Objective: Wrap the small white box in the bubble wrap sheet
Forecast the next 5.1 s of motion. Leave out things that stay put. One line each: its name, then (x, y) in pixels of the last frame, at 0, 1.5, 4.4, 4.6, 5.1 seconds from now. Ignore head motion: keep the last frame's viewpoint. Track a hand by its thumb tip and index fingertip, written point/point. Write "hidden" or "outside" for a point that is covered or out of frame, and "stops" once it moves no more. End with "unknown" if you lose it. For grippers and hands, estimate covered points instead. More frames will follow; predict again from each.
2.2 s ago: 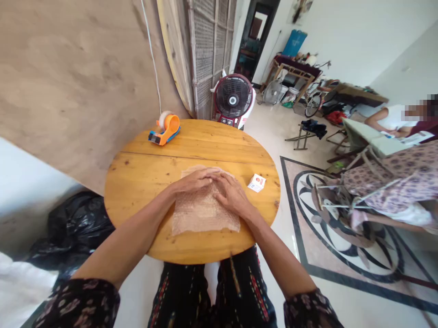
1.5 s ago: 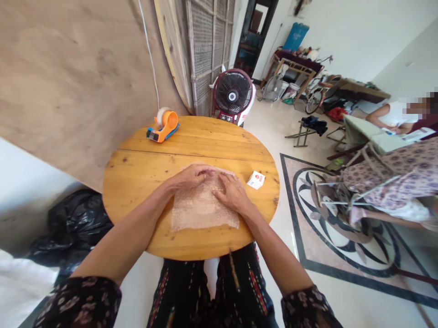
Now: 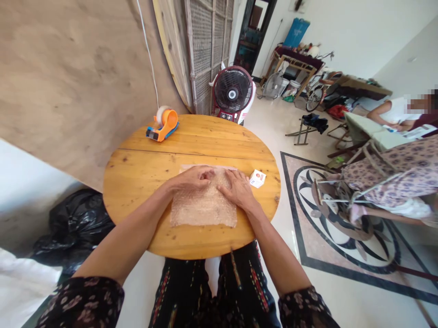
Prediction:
small white box: (257, 179) (257, 179) (209, 188) stops
bubble wrap sheet: (205, 198) (207, 194) (203, 188) (203, 194) (203, 182)
right hand: (219, 186)/(225, 170) (226, 178)/(227, 173) (212, 229)/(205, 208) (214, 217)/(207, 214) (214, 184)/(215, 187)

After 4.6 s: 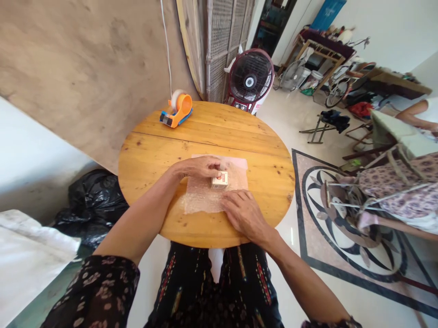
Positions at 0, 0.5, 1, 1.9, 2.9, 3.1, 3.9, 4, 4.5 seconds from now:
bubble wrap sheet: (216, 186) (217, 174) (217, 189) (216, 186) (216, 174) stops
left hand: (223, 176)/(224, 176) (225, 175)/(224, 178) (225, 175)/(226, 175) (222, 175)/(227, 174) (223, 171)/(225, 174) (223, 173)/(222, 173) (220, 174)/(224, 173) (220, 173)/(225, 173) (221, 173)/(232, 164)
right hand: (226, 210)/(219, 206) (229, 177)/(228, 180) (226, 188)/(224, 170) (224, 215)/(222, 193) (223, 171)/(226, 175) (224, 171)/(228, 173) (231, 168)/(231, 172) (230, 168)/(231, 171) (229, 166)/(220, 161)

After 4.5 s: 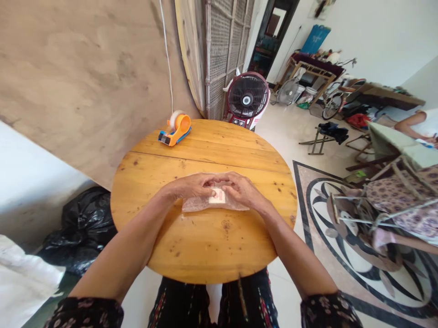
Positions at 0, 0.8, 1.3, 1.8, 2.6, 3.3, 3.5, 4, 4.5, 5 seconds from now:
bubble wrap sheet: (215, 196) (215, 192) (215, 192) (217, 191) (216, 188) (217, 190) (217, 189) (218, 190) (221, 190) (222, 190)
left hand: (217, 194)/(229, 183) (219, 191)/(222, 185) (219, 191)/(218, 188) (212, 190)/(212, 182) (210, 196)/(199, 197) (208, 196)/(202, 195) (207, 195)/(194, 183) (212, 190)/(207, 193) (219, 192)/(213, 194) (222, 195)/(220, 194)
right hand: (225, 186)/(216, 180) (224, 188)/(216, 184) (220, 196)/(220, 192) stops

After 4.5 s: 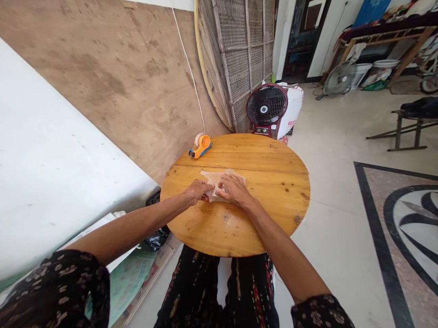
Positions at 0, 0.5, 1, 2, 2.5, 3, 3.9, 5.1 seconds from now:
bubble wrap sheet: (219, 186) (219, 186) (220, 184) (226, 188) (226, 185) (221, 181) (229, 189) (226, 187)
left hand: (217, 187)/(212, 189) (219, 190)/(215, 188) (216, 192)/(218, 190) (218, 193)/(222, 193) (214, 193)/(217, 195) (214, 192)/(217, 195) (216, 194)/(224, 194) (218, 194)/(224, 194)
right hand: (217, 193)/(220, 189) (218, 193)/(220, 189) (218, 192)/(220, 187) (220, 195)/(220, 186) (221, 173)/(220, 173) (224, 184)/(226, 184) (236, 190)/(239, 189) (229, 184)/(234, 189)

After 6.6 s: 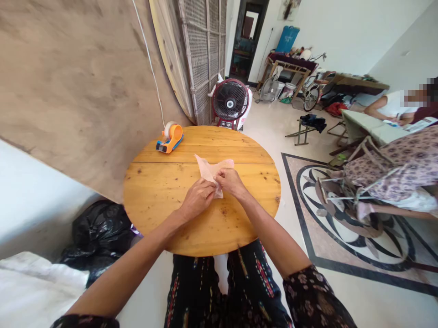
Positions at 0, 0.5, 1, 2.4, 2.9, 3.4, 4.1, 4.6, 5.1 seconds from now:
left hand: (213, 191)/(217, 194) (209, 194)/(214, 192) (210, 192)/(215, 190) (216, 184)/(215, 191) (216, 187)/(211, 182) (216, 186)/(213, 184) stops
right hand: (216, 178)/(216, 181) (220, 180)/(212, 180) (220, 189)/(211, 175) (216, 160)/(219, 161) (215, 163)/(215, 162) (211, 160)/(217, 162) (211, 158)/(217, 162) (220, 162)/(222, 162) (216, 157)/(218, 154)

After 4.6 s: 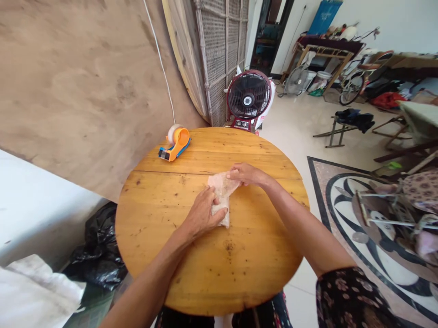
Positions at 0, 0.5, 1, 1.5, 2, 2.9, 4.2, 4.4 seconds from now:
right hand: (228, 178)/(231, 177) (223, 172)/(225, 169) (218, 184)/(216, 179) (218, 189)/(212, 181) (220, 184)/(214, 181) (218, 184)/(215, 184) (228, 232)/(219, 211) (222, 230)/(214, 210)

